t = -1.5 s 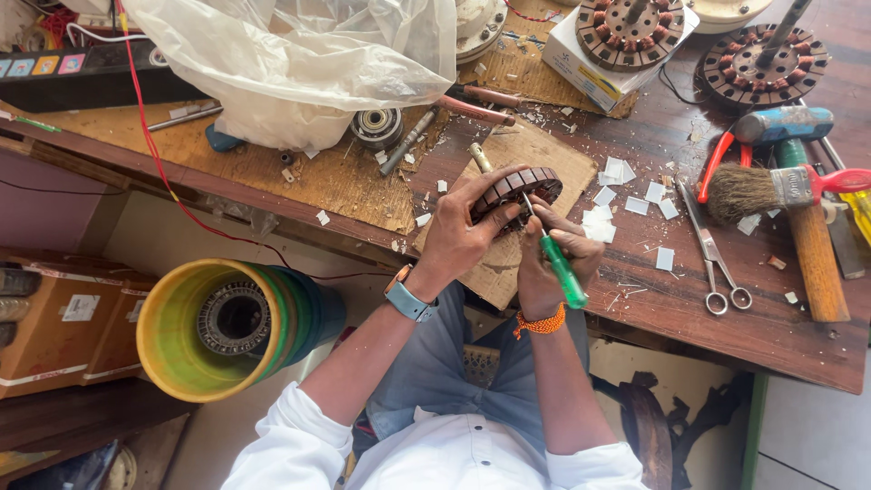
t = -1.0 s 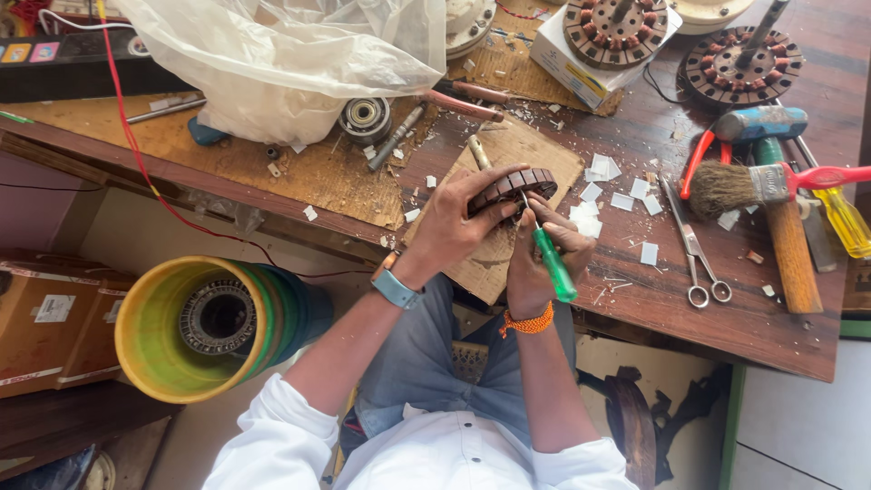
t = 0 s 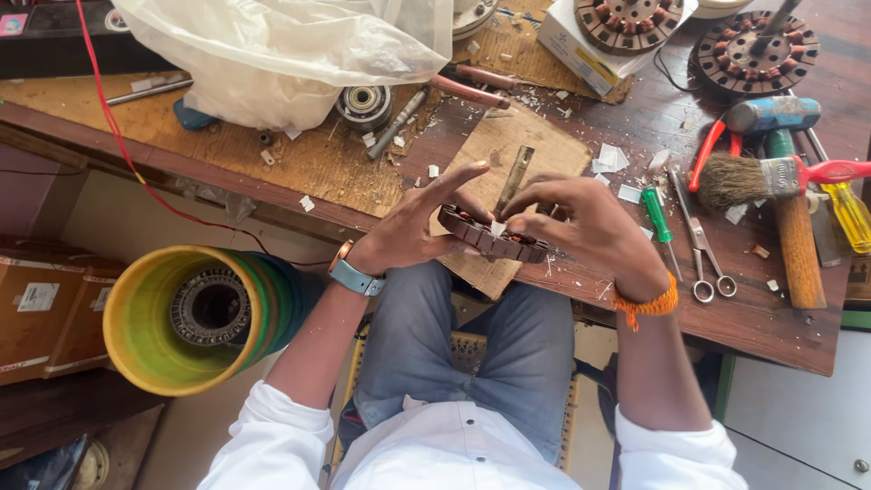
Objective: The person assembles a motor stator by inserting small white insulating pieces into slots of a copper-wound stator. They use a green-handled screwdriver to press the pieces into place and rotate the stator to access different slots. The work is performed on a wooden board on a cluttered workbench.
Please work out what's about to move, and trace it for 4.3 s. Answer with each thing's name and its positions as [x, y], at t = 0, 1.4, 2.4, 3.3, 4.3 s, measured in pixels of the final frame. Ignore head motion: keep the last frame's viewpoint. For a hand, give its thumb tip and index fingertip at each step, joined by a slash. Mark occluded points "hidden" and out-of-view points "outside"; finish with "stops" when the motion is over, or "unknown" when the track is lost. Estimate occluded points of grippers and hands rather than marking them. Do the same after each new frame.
copper-wound stator with shaft: [494, 234] [523, 189] [527, 193] [531, 190] [526, 198]
small white insulating piece: [498, 227] [537, 195] [551, 202] [543, 200] [530, 210]
left hand: [474, 253]/[485, 162] [509, 205]/[521, 158] [515, 203]/[524, 171] [524, 200]/[531, 170] [517, 216]/[529, 181]
right hand: [514, 231]/[509, 212] [535, 209]/[539, 210] [548, 196]/[560, 193] [553, 199]/[549, 195] [547, 222]/[533, 209]

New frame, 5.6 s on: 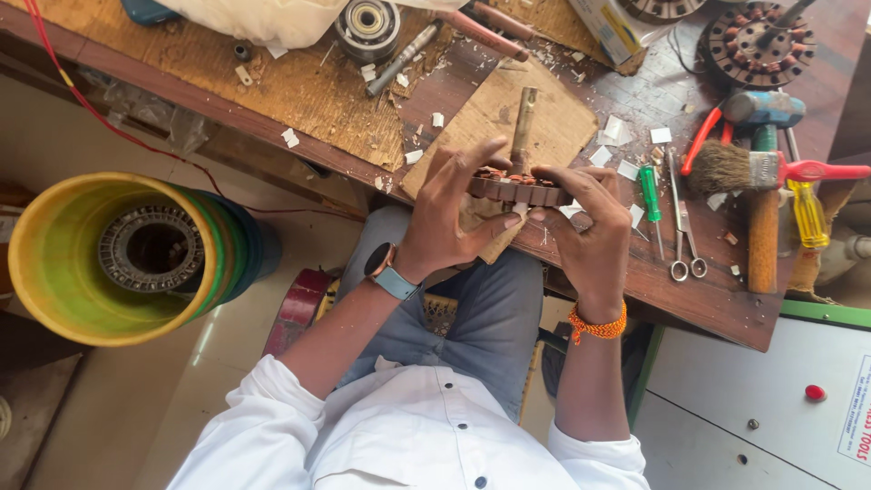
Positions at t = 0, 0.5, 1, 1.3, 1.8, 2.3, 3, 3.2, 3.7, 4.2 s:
copper-wound stator with shaft: [519, 189] [520, 209] [518, 217] [525, 188] [509, 158] [506, 161] [492, 167] [493, 155] [512, 122] [507, 154]
left hand: [519, 218]/[500, 135] [518, 225]/[508, 186] [512, 234]/[503, 201] [518, 211]/[516, 163] [488, 176]/[516, 129] [492, 177]/[517, 116] [472, 184]/[483, 80] [479, 173]/[489, 70] [507, 142]/[498, 92] [501, 162]/[520, 123]
right hand: [521, 215]/[543, 166] [514, 228]/[542, 182] [515, 234]/[532, 204] [520, 213]/[564, 164] [508, 197]/[534, 167] [523, 196]/[527, 171] [518, 172]/[509, 188] [515, 181]/[511, 174] [505, 209]/[563, 124] [555, 221]/[547, 185]

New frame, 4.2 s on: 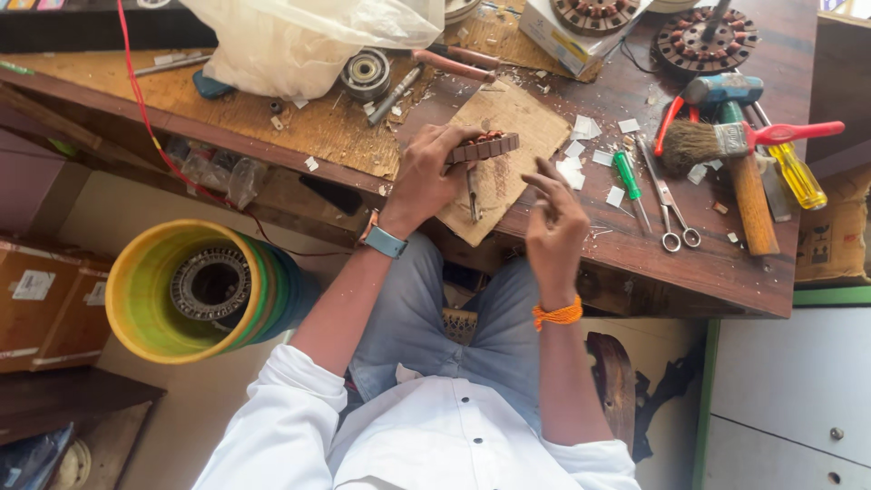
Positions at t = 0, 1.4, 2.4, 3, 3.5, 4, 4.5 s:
green-handled screwdriver: [630, 184] [529, 169] [513, 188] [530, 174] [503, 196] [674, 169] [666, 175]
left hand: [479, 157]/[486, 120] [478, 155]/[498, 113] [463, 157]/[490, 118] [457, 161]/[481, 119] [456, 159]/[481, 119] [442, 150]/[458, 114] [457, 162]/[495, 92]
right hand: [543, 209]/[528, 177] [517, 168]/[551, 142] [494, 176]/[509, 169] [515, 169]/[531, 161] [488, 186]/[501, 179] [668, 176]/[694, 148] [519, 166]/[519, 145]

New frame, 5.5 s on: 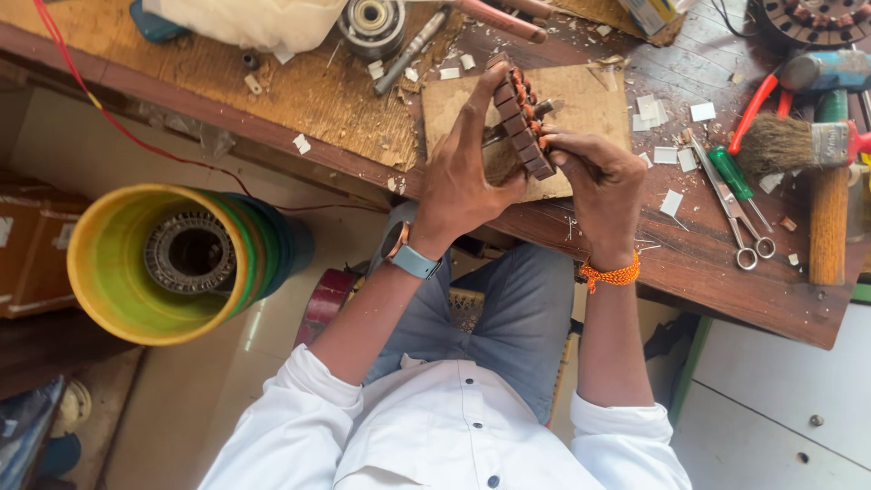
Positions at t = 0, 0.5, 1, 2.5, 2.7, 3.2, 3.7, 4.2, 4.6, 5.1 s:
copper-wound stator with shaft: [523, 122] [523, 118] [519, 100] [538, 114] [538, 114] [528, 126] [600, 153] stops
small white insulating piece: hidden hidden hidden [582, 226] [596, 228] [619, 233] [565, 247] [546, 255] [550, 255] [539, 245]
left hand: [526, 176]/[489, 72] [534, 176]/[486, 73] [535, 144]/[460, 39] [522, 224]/[525, 210] [545, 192]/[556, 165] [477, 148]/[475, 100] [561, 258]/[566, 231] [540, 251]/[544, 241] [539, 255]/[542, 246] [538, 253]/[536, 246]
right hand: [550, 150]/[551, 135] [556, 154]/[555, 138] [581, 97]/[584, 85] [592, 233]/[595, 214] [601, 233]/[610, 217] [624, 236]/[631, 230] [575, 249]/[581, 247] [552, 258]/[565, 259] [557, 261]/[565, 260] [543, 243]/[541, 238]

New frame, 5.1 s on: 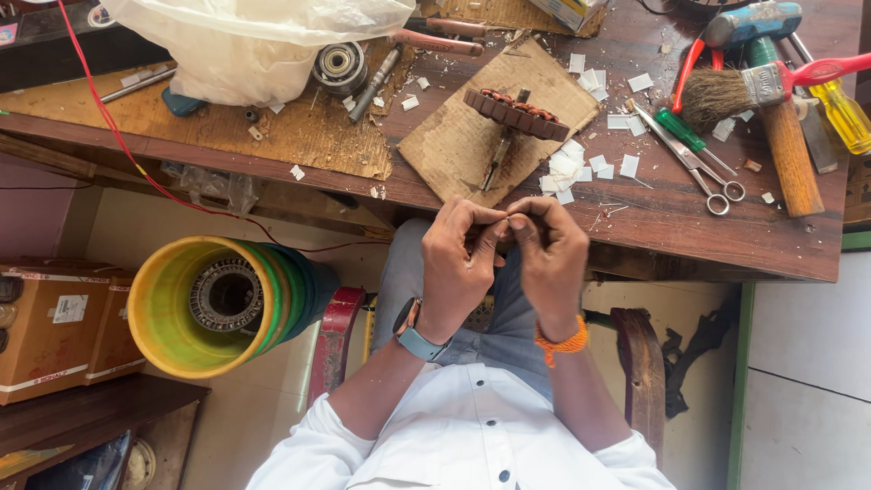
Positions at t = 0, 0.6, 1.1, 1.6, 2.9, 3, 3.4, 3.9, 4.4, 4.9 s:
copper-wound stator with shaft: [516, 114] [516, 114] [516, 114] [516, 114] [516, 114] [516, 114] [516, 114] [477, 86] [467, 127] [471, 120]
small white insulating piece: [508, 218] [528, 222] [501, 238] [511, 249] [509, 256] [511, 254] [576, 218] [636, 220] [509, 185] [502, 159]
left hand: [504, 222]/[502, 217] [518, 226]/[520, 214] [496, 238]/[497, 236] [504, 251]/[501, 243] [506, 261]/[504, 248] [509, 252]/[504, 244] [546, 196]/[575, 149] [477, 104]/[471, 57] [467, 145]/[461, 105] [468, 146]/[474, 88]
right hand: [512, 216]/[511, 213] [532, 220]/[538, 211] [503, 237]/[515, 239] [513, 249]/[520, 237] [522, 252]/[518, 251] [521, 246]/[517, 246] [585, 228]/[581, 217] [640, 217]/[640, 212] [511, 180]/[518, 177] [503, 157]/[506, 151]

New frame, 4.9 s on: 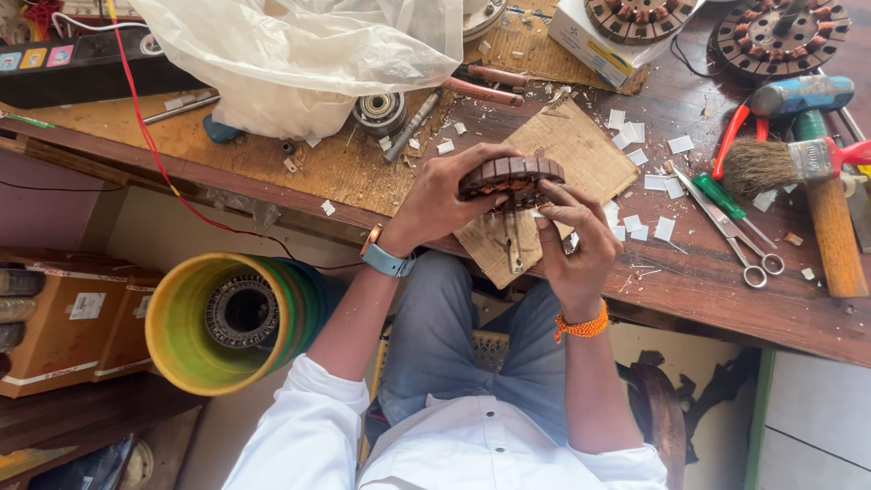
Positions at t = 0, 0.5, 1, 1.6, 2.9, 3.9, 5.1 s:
copper-wound stator with shaft: [512, 181] [509, 175] [503, 176] [524, 180] [520, 177] [537, 175] [496, 207]
small white insulating piece: [536, 214] [514, 208] [511, 214] [553, 198] [542, 189] hidden hidden
left hand: [503, 199]/[516, 145] [511, 193]/[517, 156] [505, 193]/[515, 147] [520, 201]/[519, 170] [537, 195]/[520, 180] [552, 194]/[538, 174] [513, 222]/[524, 171]
right hand: [538, 212]/[542, 207] [520, 203]/[526, 203] [514, 208]/[525, 209] [557, 196]/[565, 195] [558, 197]/[549, 187] [571, 195]/[556, 182] [520, 225]/[542, 161]

